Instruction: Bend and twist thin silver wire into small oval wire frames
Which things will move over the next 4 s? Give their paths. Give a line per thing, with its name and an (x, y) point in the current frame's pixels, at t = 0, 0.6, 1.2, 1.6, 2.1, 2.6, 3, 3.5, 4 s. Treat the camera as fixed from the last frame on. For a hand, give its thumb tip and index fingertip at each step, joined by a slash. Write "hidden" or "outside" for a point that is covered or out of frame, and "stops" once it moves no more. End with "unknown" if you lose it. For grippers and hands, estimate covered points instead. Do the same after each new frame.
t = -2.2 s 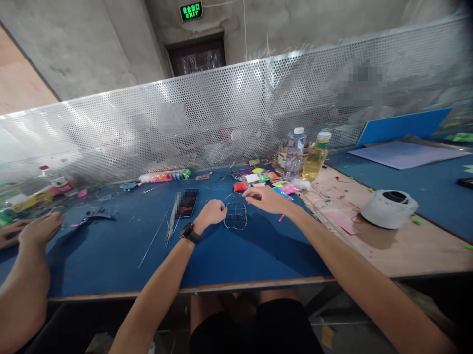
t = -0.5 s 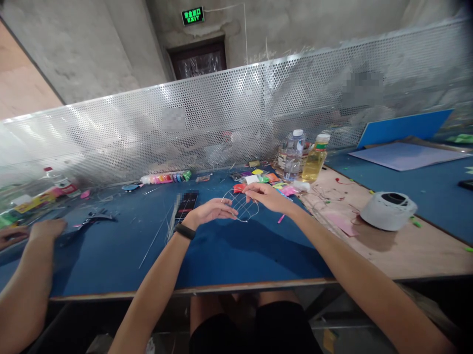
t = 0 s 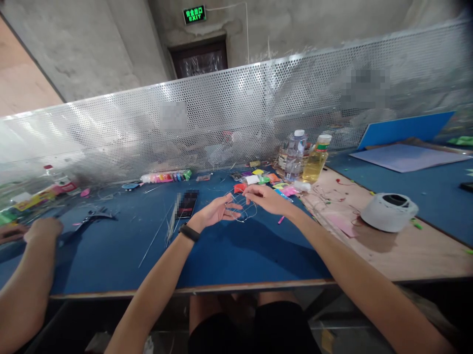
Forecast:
silver oval wire frame: (242, 205) (240, 207) (237, 204) (236, 202) (236, 201) (237, 202) (229, 201) stops
left hand: (230, 194)/(235, 201) (231, 192)/(235, 194) (231, 191)/(235, 192) (231, 193)/(237, 192) (232, 195)/(238, 192) (231, 196)/(240, 193) (221, 193)/(232, 194) (219, 191)/(231, 193) (221, 188)/(234, 191)

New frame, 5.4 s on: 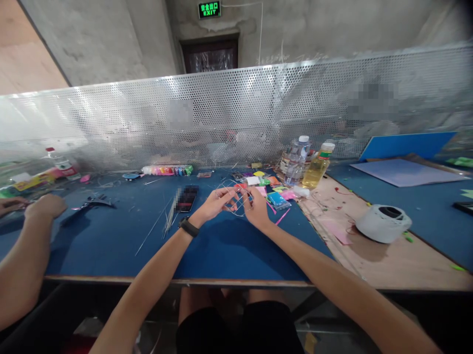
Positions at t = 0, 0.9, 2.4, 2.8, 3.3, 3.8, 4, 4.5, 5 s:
left hand: (235, 193)/(241, 191) (229, 193)/(237, 195) (230, 190)/(230, 198) (226, 187)/(227, 197) (223, 186)/(224, 195) (229, 192)/(230, 197) (229, 192)/(231, 195) (229, 192)/(233, 193) (229, 190)/(229, 194)

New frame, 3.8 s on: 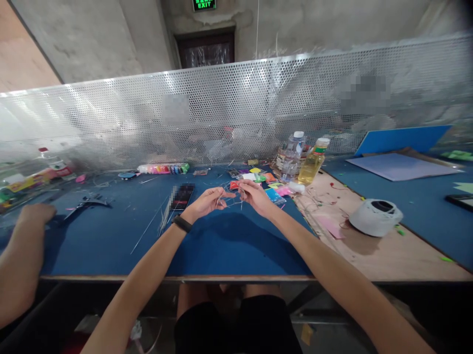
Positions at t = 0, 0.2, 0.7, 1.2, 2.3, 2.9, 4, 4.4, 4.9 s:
left hand: (223, 189)/(225, 195) (224, 189)/(226, 192) (223, 190)/(227, 190) (224, 187)/(223, 191) (232, 196)/(234, 198) (232, 196)/(238, 195) (226, 190)/(227, 195) stops

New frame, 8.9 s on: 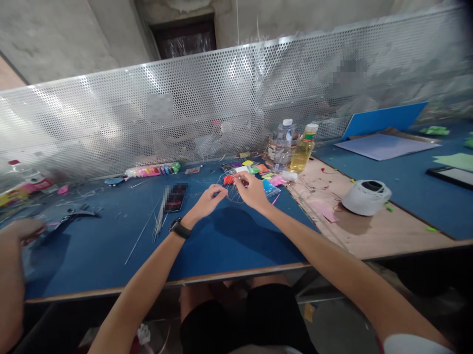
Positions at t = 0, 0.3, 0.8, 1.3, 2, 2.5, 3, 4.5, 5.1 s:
left hand: (227, 191)/(228, 197) (228, 192)/(228, 199) (227, 193)/(225, 200) (226, 192)/(225, 198) (227, 193)/(224, 201) (223, 190)/(222, 199) (223, 190)/(222, 200) (222, 188)/(222, 188) (221, 189)/(227, 186)

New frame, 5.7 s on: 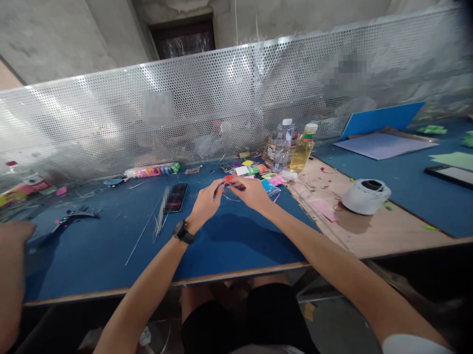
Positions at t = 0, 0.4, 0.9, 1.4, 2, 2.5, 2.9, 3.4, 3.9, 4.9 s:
left hand: (223, 188)/(228, 182) (226, 190)/(231, 188) (226, 190)/(228, 190) (222, 188)/(226, 188) (224, 190)/(229, 187) (224, 189)/(229, 185) (224, 189)/(229, 186) (228, 191)/(232, 188) (228, 189)/(229, 188) (228, 189)/(231, 192)

